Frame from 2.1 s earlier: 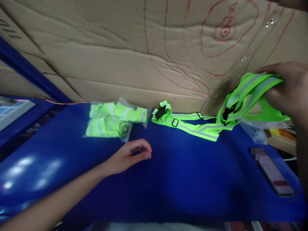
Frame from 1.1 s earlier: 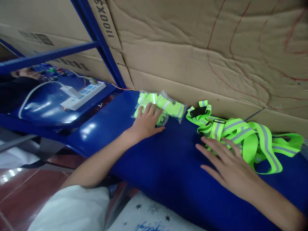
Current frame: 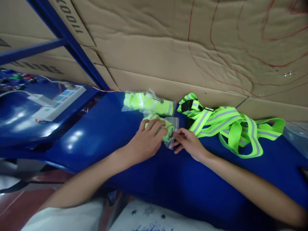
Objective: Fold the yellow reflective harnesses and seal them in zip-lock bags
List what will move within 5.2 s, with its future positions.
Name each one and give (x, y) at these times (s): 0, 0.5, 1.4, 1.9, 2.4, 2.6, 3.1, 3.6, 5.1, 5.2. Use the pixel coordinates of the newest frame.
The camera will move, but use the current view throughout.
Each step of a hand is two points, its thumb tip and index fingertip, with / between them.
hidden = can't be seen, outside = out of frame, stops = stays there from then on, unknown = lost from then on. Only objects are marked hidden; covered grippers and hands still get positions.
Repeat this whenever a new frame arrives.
yellow reflective harness: (160, 127) (158, 131) (159, 131) (163, 134) (170, 136) (189, 131) (233, 114) (189, 149) (162, 140) (165, 145)
clear zip-lock bag: (162, 129) (161, 133) (161, 134) (164, 135) (169, 137) (167, 130) (159, 128) (131, 125) stops
left hand: (161, 138)/(166, 134) (170, 147)/(164, 149) (160, 131)/(159, 134) (165, 147)/(171, 122) (171, 151)/(174, 120) (169, 140)/(166, 113) (169, 141)/(175, 122) (175, 149)/(179, 139) (159, 120)/(169, 127) (166, 129)/(175, 132)
right hand: (172, 132)/(174, 137) (165, 152)/(169, 157) (173, 140)/(180, 148) (168, 141)/(173, 140) (170, 136)/(171, 134) (196, 130)/(199, 126) (250, 97)/(239, 102) (207, 132)/(196, 140) (174, 159)/(170, 135) (171, 155)/(171, 141)

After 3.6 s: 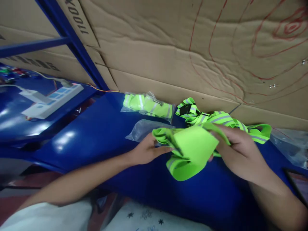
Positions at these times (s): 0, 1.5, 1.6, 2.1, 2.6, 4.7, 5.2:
yellow reflective harness: (190, 148) (169, 140) (173, 143) (177, 161) (192, 173) (202, 127) (205, 134)
left hand: (175, 149)/(179, 140) (160, 121)/(169, 129) (167, 130)/(174, 134) (177, 157)/(177, 147) (183, 178)/(180, 158) unknown
right hand: (206, 132)/(195, 140) (174, 159)/(171, 136) (172, 155)/(172, 141) (169, 150)/(171, 125) (198, 143)/(198, 130) outside/(282, 141) (253, 197)/(225, 172)

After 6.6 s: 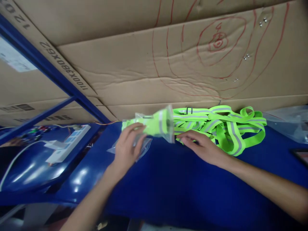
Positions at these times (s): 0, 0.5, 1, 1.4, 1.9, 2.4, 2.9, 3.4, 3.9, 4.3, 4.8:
yellow reflective harness: (155, 124) (175, 155) (170, 151) (172, 160) (179, 162) (180, 161) (197, 136) (191, 164) (205, 170) (200, 186) (198, 193)
clear zip-lock bag: (157, 124) (176, 156) (174, 154) (173, 161) (180, 163) (181, 162) (154, 137) (144, 163) stops
left hand: (144, 136)/(145, 129) (187, 183)/(178, 179) (166, 163)/(164, 169) (181, 187)/(183, 170) (182, 178)/(182, 151) (180, 173)/(181, 151) (154, 143)/(149, 128) (166, 172)/(174, 152) (173, 209)/(190, 196) (183, 186)/(181, 164) (177, 167)/(174, 155)
right hand: (182, 141)/(179, 142) (180, 175)/(188, 179) (190, 162)/(200, 171) (189, 167)/(190, 162) (187, 169)/(190, 168) (186, 167)/(195, 168) (219, 136)/(229, 146) (217, 148)/(215, 151) (220, 140)/(222, 146) (203, 153)/(211, 165) (192, 168)/(189, 151)

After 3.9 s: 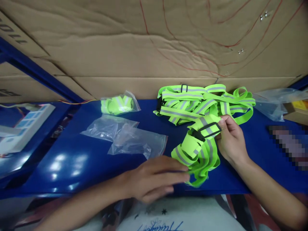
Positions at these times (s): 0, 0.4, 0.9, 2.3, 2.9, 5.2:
yellow reflective harness: (198, 149) (196, 164) (195, 170) (205, 172) (205, 166) (182, 141)
left hand: (171, 189)/(190, 176) (178, 165)/(176, 145) (171, 148)/(168, 136) (177, 168)/(177, 152) (171, 150)/(173, 153) (124, 123)/(118, 107)
right hand: (218, 119)/(217, 126) (200, 133)/(207, 143) (188, 148)/(186, 132) (192, 155)/(189, 145) (205, 141)/(207, 132) (280, 137)/(270, 122)

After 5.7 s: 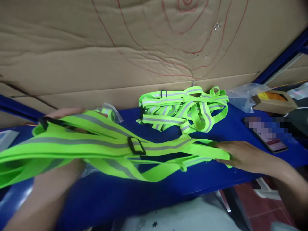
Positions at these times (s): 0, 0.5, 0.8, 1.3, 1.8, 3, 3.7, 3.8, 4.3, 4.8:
yellow reflective harness: (130, 148) (190, 105) (187, 113) stops
yellow reflective harness: (107, 114) (107, 114) (107, 114) (107, 114) (92, 120) (154, 147) (150, 150) (150, 151) (154, 159) (158, 153)
clear zip-lock bag: (110, 113) (110, 113) (110, 113) (110, 113) (96, 119) (159, 151) (156, 154) (157, 156) (160, 165) (160, 154)

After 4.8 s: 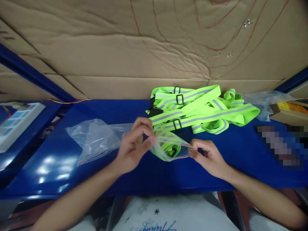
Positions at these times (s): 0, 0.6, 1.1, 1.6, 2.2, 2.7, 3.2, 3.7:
yellow reflective harness: (167, 143) (171, 144) (172, 146) (169, 148) (185, 126) (192, 142) (199, 160) (198, 161)
clear zip-lock bag: (169, 144) (175, 145) (176, 147) (173, 148) (161, 129) (120, 110) (128, 112) (120, 106)
left hand: (155, 139)/(153, 143) (172, 153)/(174, 134) (172, 152)/(175, 138) (165, 148)/(176, 143) (156, 136)/(155, 117) (111, 111)/(108, 103) (137, 117)/(118, 97) (136, 136)/(144, 127)
right hand: (188, 149)/(199, 159) (184, 150)/(187, 148) (184, 151)/(186, 149) (177, 158)/(177, 158) (244, 120)/(247, 128) unknown

